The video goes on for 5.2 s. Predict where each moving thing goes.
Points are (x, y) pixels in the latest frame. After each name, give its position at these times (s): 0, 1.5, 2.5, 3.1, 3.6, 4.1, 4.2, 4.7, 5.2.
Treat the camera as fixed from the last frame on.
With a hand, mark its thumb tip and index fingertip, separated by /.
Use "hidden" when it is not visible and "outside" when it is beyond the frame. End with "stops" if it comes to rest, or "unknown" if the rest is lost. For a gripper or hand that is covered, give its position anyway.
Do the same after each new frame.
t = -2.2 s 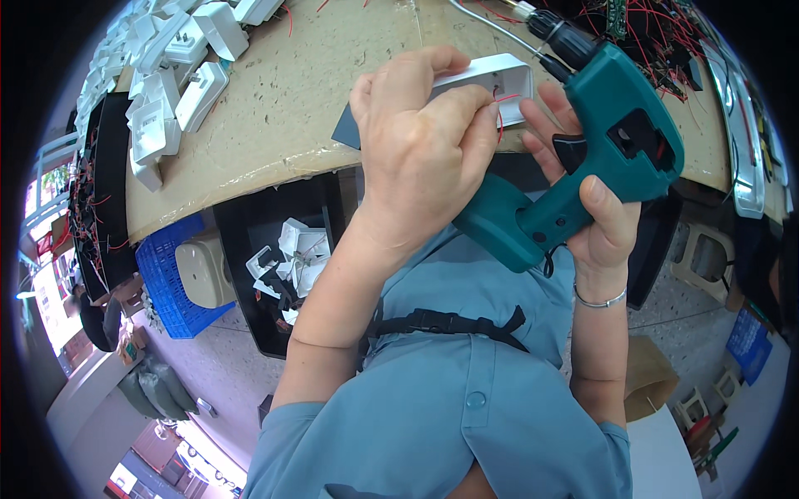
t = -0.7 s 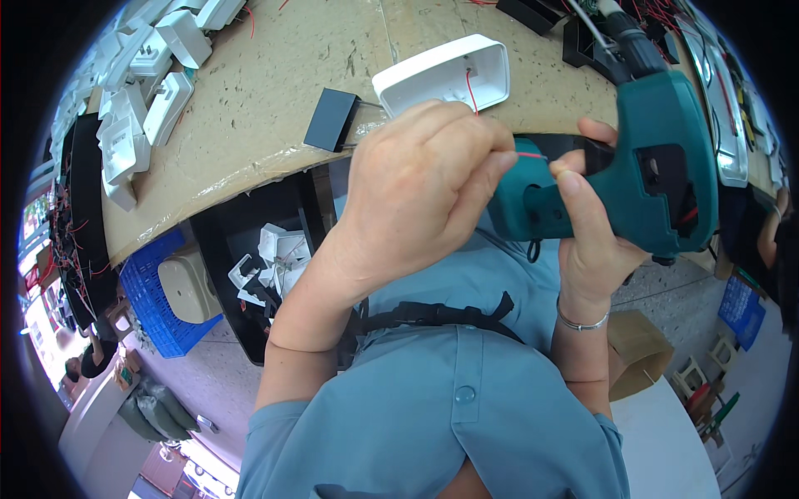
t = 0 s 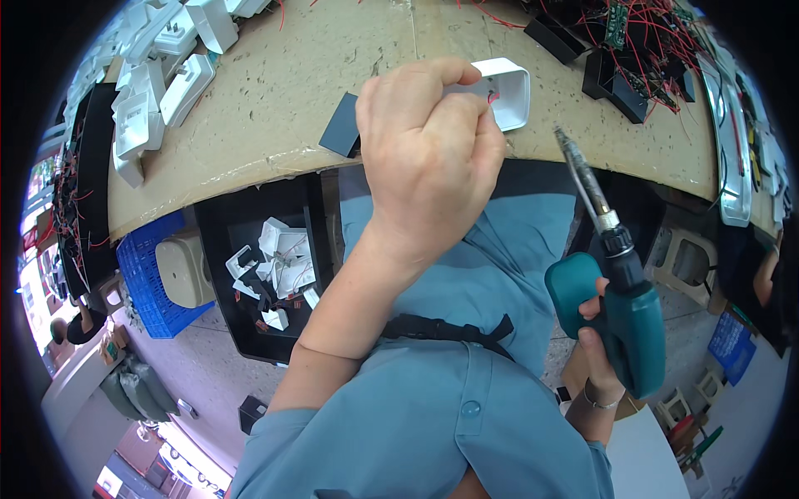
teal soldering gun: (624, 312) (608, 242) (608, 239) (607, 240) (605, 240) (608, 245) (613, 249) (644, 282) (655, 270)
white plastic housing: (484, 90) (482, 87) (484, 86) (481, 85) (477, 85) (479, 85) (478, 86) (477, 81) (301, 169)
black box with wired circuit board: (342, 125) (342, 124) (343, 124) (343, 123) (343, 124) (343, 124) (341, 125) (340, 124) (316, 266)
left hand: (477, 118)/(481, 110) (461, 96)/(463, 91) (471, 106)/(463, 103) (471, 103)/(463, 97) (465, 106)/(456, 99) (467, 101)/(459, 95) (467, 101)/(459, 95) (466, 99)/(461, 95) (291, 184)/(290, 162)
right hand: (579, 327)/(606, 288) (566, 271)/(583, 242) (567, 275)/(592, 239) (563, 274)/(596, 229) (561, 274)/(595, 229) (565, 278)/(586, 244) (567, 282)/(588, 247) (587, 302)/(617, 245) (605, 295)/(645, 235)

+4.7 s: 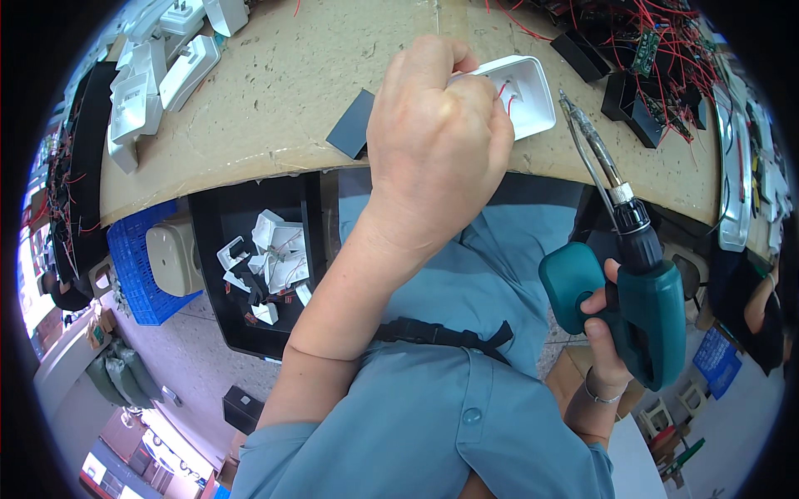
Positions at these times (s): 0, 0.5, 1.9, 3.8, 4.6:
teal soldering gun: (642, 306) (654, 295) (659, 254) (654, 273) (655, 259)
white plastic housing: (502, 95) (318, 170) hidden hidden hidden
black box with wired circuit board: (352, 125) (321, 275) hidden hidden hidden
white plastic housing: hidden hidden (338, 96) (494, 130) (494, 130)
left hand: (486, 111)/(482, 106) (298, 187)/(298, 163) (338, 88)/(348, 60) unknown
right hand: (585, 320)/(619, 268) (603, 316)/(646, 261) (610, 273)/(642, 220) (609, 291)/(647, 239) (611, 289)/(639, 210)

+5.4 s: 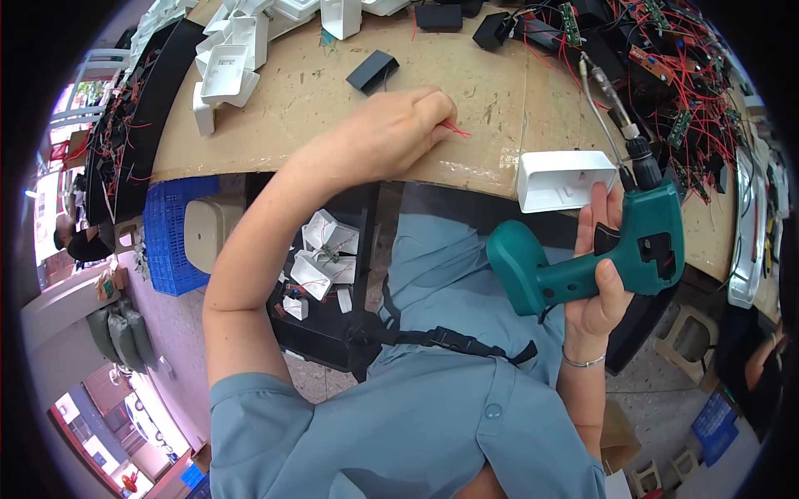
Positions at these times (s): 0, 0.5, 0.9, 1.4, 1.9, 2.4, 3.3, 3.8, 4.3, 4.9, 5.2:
teal soldering gun: (630, 243) (626, 233) (640, 242) (637, 250) (651, 351) (611, 339) (612, 304) stops
white plastic housing: (566, 181) (553, 143) (550, 144) (550, 144) (559, 144) (564, 144) (571, 146) stops
black box with wired circuit board: (372, 72) (410, 127) (445, 152) (450, 158) (425, 126) (432, 128) (438, 132) (435, 133) stops
left hand: (445, 138)/(444, 125) (507, 181)/(516, 173) (533, 224)/(533, 221) (527, 246)/(533, 242) (533, 168)/(546, 159) (566, 153)/(559, 142) (566, 150)/(562, 144) (563, 157)/(555, 148) (563, 152)/(557, 144) (561, 151)/(555, 144) (556, 150)/(550, 143)
right hand: (602, 259)/(626, 194) (598, 246)/(623, 178) (575, 248)/(630, 200) (565, 251)/(616, 211) (591, 352)/(635, 307) (561, 358)/(589, 318) (552, 335)/(583, 291) (551, 328)/(577, 302) (546, 331)/(579, 308) (542, 333)/(573, 311) (542, 333)/(572, 314)

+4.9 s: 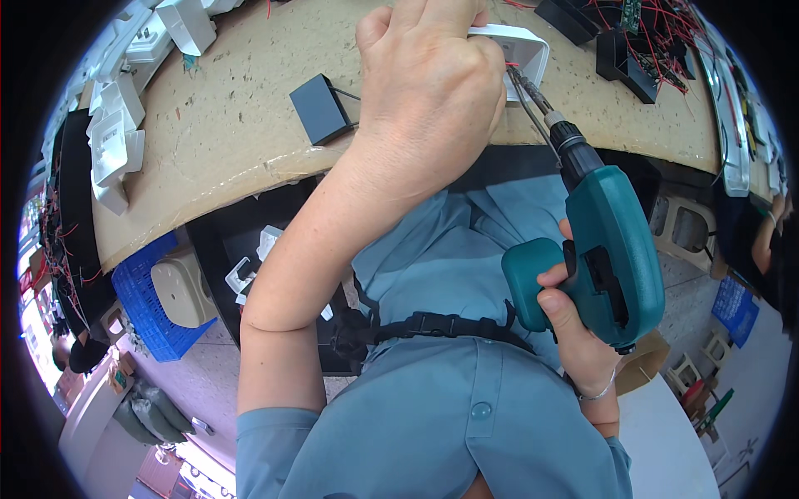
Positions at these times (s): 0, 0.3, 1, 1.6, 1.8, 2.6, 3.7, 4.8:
teal soldering gun: (605, 237) (606, 238) (663, 299) (656, 283) (653, 289) (620, 276) (605, 243) (606, 229)
white plastic housing: (502, 57) (503, 58) (496, 61) (480, 53) (480, 53) (496, 61) (501, 57) (503, 58)
left hand: (491, 70)/(479, 63) (485, 71)/(473, 65) (503, 61)/(495, 49) (487, 94)/(507, 75) (483, 97)/(498, 83) (503, 56)/(500, 48) (507, 54)/(492, 53) (505, 50)/(492, 47)
right hand: (535, 294)/(564, 258) (535, 293)/(564, 262) (591, 327)/(635, 254) (594, 317)/(627, 242) (592, 322)/(625, 247) (553, 317)/(587, 252) (540, 281)/(566, 247) (541, 274)/(571, 232)

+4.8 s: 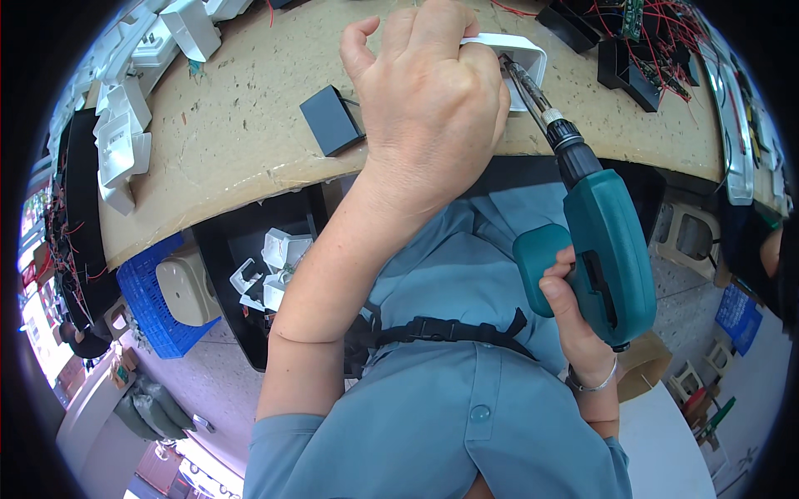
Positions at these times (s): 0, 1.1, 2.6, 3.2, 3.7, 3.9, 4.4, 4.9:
teal soldering gun: (603, 240) (599, 246) (650, 268) (648, 255) (654, 261) (653, 268) (657, 266) (654, 251)
white plastic housing: (191, 30) (191, 30) (191, 30) (171, 64) (454, 75) (461, 75) (450, 73) (450, 73)
black box with wired circuit board: hidden hidden hidden hidden hidden hidden outside (162, 17)
left hand: (500, 59)/(486, 57) (497, 59)/(487, 56) (262, 265)/(262, 256) (146, 66)/(150, 44) (424, 66)/(409, 47) (448, 89)/(422, 42) unknown
right hand: (537, 284)/(567, 242) (531, 289)/(573, 240) (592, 295)/(635, 229) (596, 277)/(632, 222) (601, 278)/(643, 221) (601, 288)/(640, 229) (605, 288)/(638, 234) (603, 277)/(640, 215)

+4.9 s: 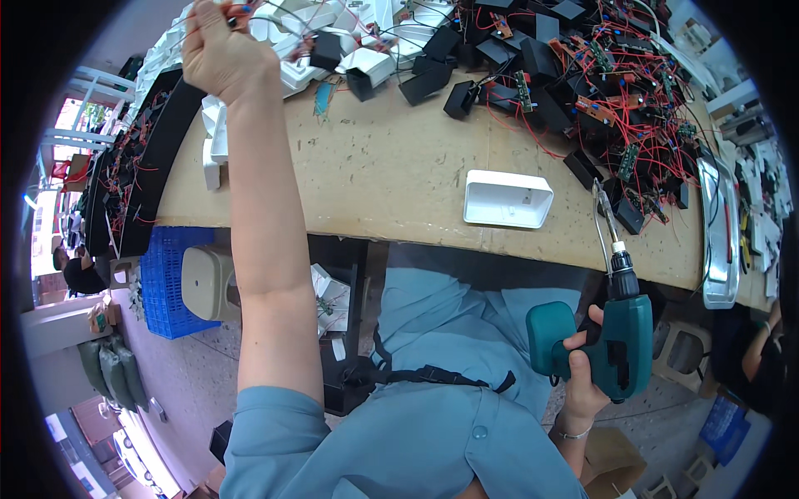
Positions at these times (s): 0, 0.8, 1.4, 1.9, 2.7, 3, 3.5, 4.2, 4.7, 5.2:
teal soldering gun: (617, 334) (580, 257) (622, 335) (599, 358) (594, 356) (595, 358) (588, 352) (581, 330) (577, 319) (581, 315)
black box with wired circuit board: (240, 15) (303, 130) (371, 245) (503, 222) (491, 210) (496, 218) (517, 203) (527, 187) stops
black box with wired circuit board: (326, 50) (334, 130) stops
left hand: (215, 6)/outside (453, 211)/(466, 201) (496, 232)/(502, 222) (498, 224)/(501, 216) (493, 219)/(490, 212) (491, 222)/(492, 218) (516, 198)/(516, 189) (510, 199)/(506, 193) stops
right hand: (575, 349)/(610, 310) (560, 284)/(574, 215) (582, 360)/(614, 297) (559, 383)/(585, 333) (551, 380)/(578, 330) (551, 380)/(580, 332) (541, 376)/(573, 329) (533, 360)/(565, 315) (533, 347)/(557, 315) (532, 348)/(554, 325)

